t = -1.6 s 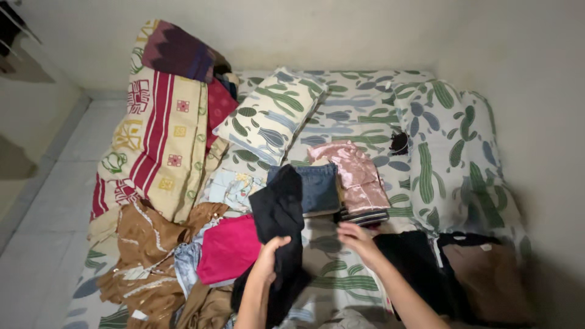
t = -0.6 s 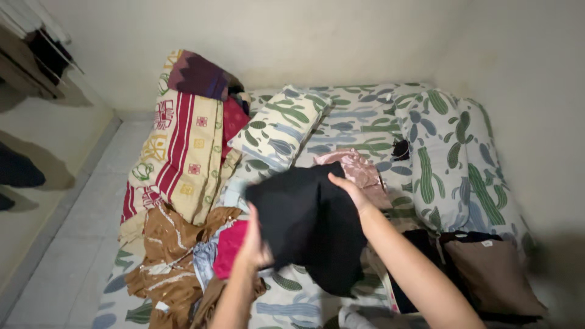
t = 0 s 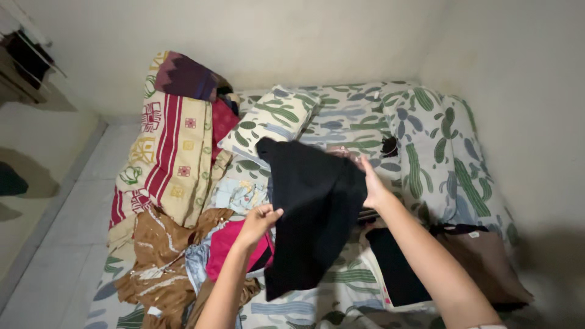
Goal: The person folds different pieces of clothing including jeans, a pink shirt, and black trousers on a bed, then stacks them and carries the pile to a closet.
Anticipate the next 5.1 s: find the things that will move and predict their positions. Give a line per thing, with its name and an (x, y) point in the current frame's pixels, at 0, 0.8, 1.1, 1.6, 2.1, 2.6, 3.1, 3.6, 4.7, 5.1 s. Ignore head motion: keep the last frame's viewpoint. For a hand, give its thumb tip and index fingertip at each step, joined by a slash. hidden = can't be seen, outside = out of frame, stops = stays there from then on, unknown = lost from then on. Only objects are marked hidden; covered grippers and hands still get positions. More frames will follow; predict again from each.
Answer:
black trousers: (309, 208) (300, 233) (298, 231) (306, 233) (299, 225) (309, 219) (305, 213) (301, 214) (295, 231) (293, 228)
left hand: (280, 212)/(272, 220) (264, 221)/(263, 225) (257, 216)/(258, 217) (251, 224)/(246, 233) (258, 206)/(242, 187) (259, 201)/(238, 175) (262, 198)/(255, 180) (264, 204)/(260, 185) (293, 180)/(288, 184) (281, 170)/(279, 175)
right hand: (363, 154)/(335, 167) (344, 206)/(342, 206) (347, 202)/(340, 208) (339, 199)/(334, 198) (347, 181)/(356, 162) (354, 175)/(353, 163) (356, 169)/(352, 161) (350, 169)/(348, 164) (307, 218)/(302, 204) (303, 221)/(312, 209)

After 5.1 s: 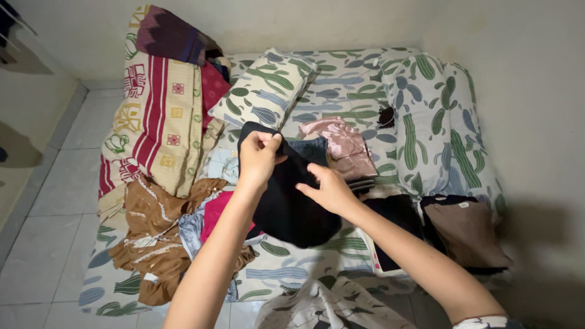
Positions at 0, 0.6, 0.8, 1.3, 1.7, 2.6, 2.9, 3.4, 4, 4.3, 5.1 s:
black trousers: (291, 196) (316, 199) (321, 207) (300, 195) (300, 200) (300, 206) (302, 215) (312, 217) (317, 196) (315, 196) (328, 150)
left hand: (278, 135)/(276, 140) (257, 172)/(261, 184) (271, 207)/(284, 219) (291, 163)/(311, 167) (252, 168)/(272, 171) (260, 186)/(261, 193) (255, 196)/(257, 197) (269, 212)/(275, 216) (273, 181)/(254, 170) (277, 179)/(264, 163) (286, 128)/(279, 122)
right hand: (301, 189)/(310, 177) (326, 135)/(316, 142) (326, 150)/(314, 152) (340, 161)/(311, 167) (354, 159)/(344, 160) (354, 175)/(353, 174) (350, 178)/(345, 180) (352, 169)/(351, 173) (367, 163)/(368, 146) (373, 162)/(364, 160) (387, 114)/(383, 112)

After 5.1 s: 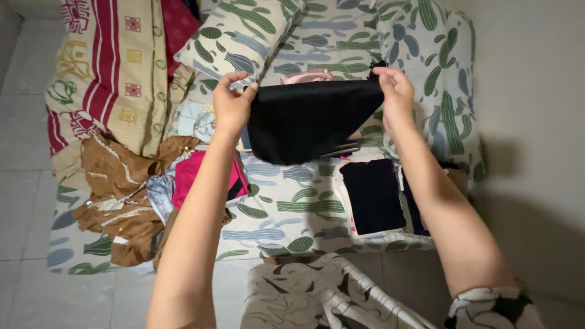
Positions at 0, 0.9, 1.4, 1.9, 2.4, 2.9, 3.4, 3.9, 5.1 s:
black trousers: (306, 119) (292, 213) (292, 217) (292, 222) (290, 204) (287, 197) (288, 196) (289, 195) (286, 179)
left hand: (254, 89)/(246, 80) (268, 264)/(261, 259) (273, 269)/(271, 269) (276, 289)/(275, 292) (266, 237)/(265, 240) (288, 223)/(282, 208) (287, 217)/(281, 205) (284, 219)/(291, 206) (262, 171)/(260, 171)
right hand: (380, 77)/(376, 73) (334, 257)/(331, 255) (331, 258)/(333, 261) (333, 275)/(335, 278) (324, 227)/(326, 232) (294, 225)/(295, 210) (294, 217)/(298, 204) (291, 239)/(287, 229) (279, 178)/(280, 166)

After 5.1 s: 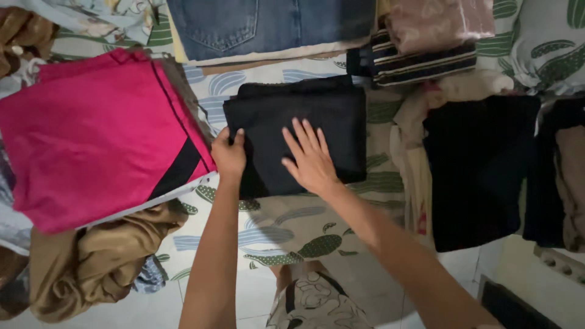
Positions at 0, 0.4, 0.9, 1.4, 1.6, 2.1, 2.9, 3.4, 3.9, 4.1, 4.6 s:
black trousers: (294, 137) (294, 139) (306, 139) outside outside outside outside stops
left hand: (241, 131)/(237, 127) (264, 141)/(231, 146) (270, 134)/(261, 131) outside (217, 15)/outside outside (256, 60)/outside (292, 102)/(282, 32) (501, 223)/outside outside outside
right hand: (285, 158)/(289, 127) (331, 120)/(362, 102) (367, 131)/(358, 122) outside outside outside (329, 45)/outside (406, 73)/(464, 4) outside outside outside

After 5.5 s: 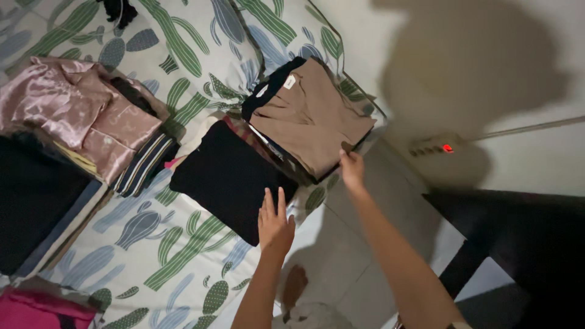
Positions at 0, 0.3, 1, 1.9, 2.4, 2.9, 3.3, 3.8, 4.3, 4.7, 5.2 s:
folded brown top: (311, 119) (310, 117) (266, 116) (230, 171) (238, 184) (243, 184) (235, 181) stops
stack of folded dark shirts: (270, 87) (270, 87) (270, 87) (270, 87) (270, 87) (270, 87) (270, 87) (270, 87) (270, 87) (301, 116) (297, 114)
left hand: (291, 216)/(279, 190) (282, 208)/(269, 181) (234, 168)/(266, 169) (243, 214)/(236, 211) (249, 232)/(241, 227) (251, 230)/(238, 224) (267, 196)/(249, 173) (336, 165)/(326, 132) (344, 146)/(344, 122) (331, 148)/(330, 122) (336, 143)/(325, 115)
right hand: (341, 151)/(346, 160) (337, 142)/(341, 146) (265, 114)/(259, 106) (268, 181)/(271, 182) (279, 202)/(289, 200) (283, 203)/(292, 202) (330, 187)/(334, 187) (344, 147)/(355, 150) (348, 136)/(365, 143) (334, 139)/(351, 140) (339, 157)/(344, 154)

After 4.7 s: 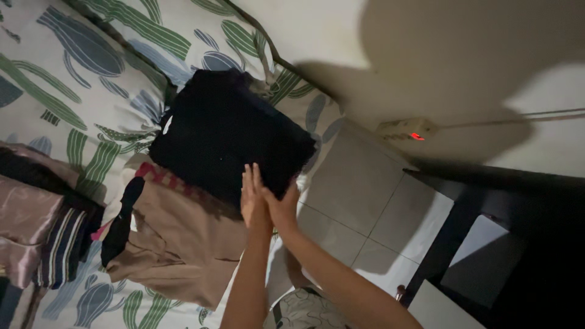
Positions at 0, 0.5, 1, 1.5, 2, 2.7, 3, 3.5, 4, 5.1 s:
stack of folded dark shirts: (231, 142) (230, 137) (229, 137) (221, 131) (211, 125) (206, 187) outside hidden hidden hidden
left hand: (264, 194)/(254, 165) (268, 190)/(243, 161) (276, 199)/(257, 171) (246, 188)/(221, 156) (203, 202)/(177, 159) unknown
right hand: (263, 188)/(288, 176) (285, 186)/(293, 177) (283, 179)/(281, 171) (278, 190)/(273, 175) (252, 150)/(234, 144) (224, 255)/(190, 235) outside unknown

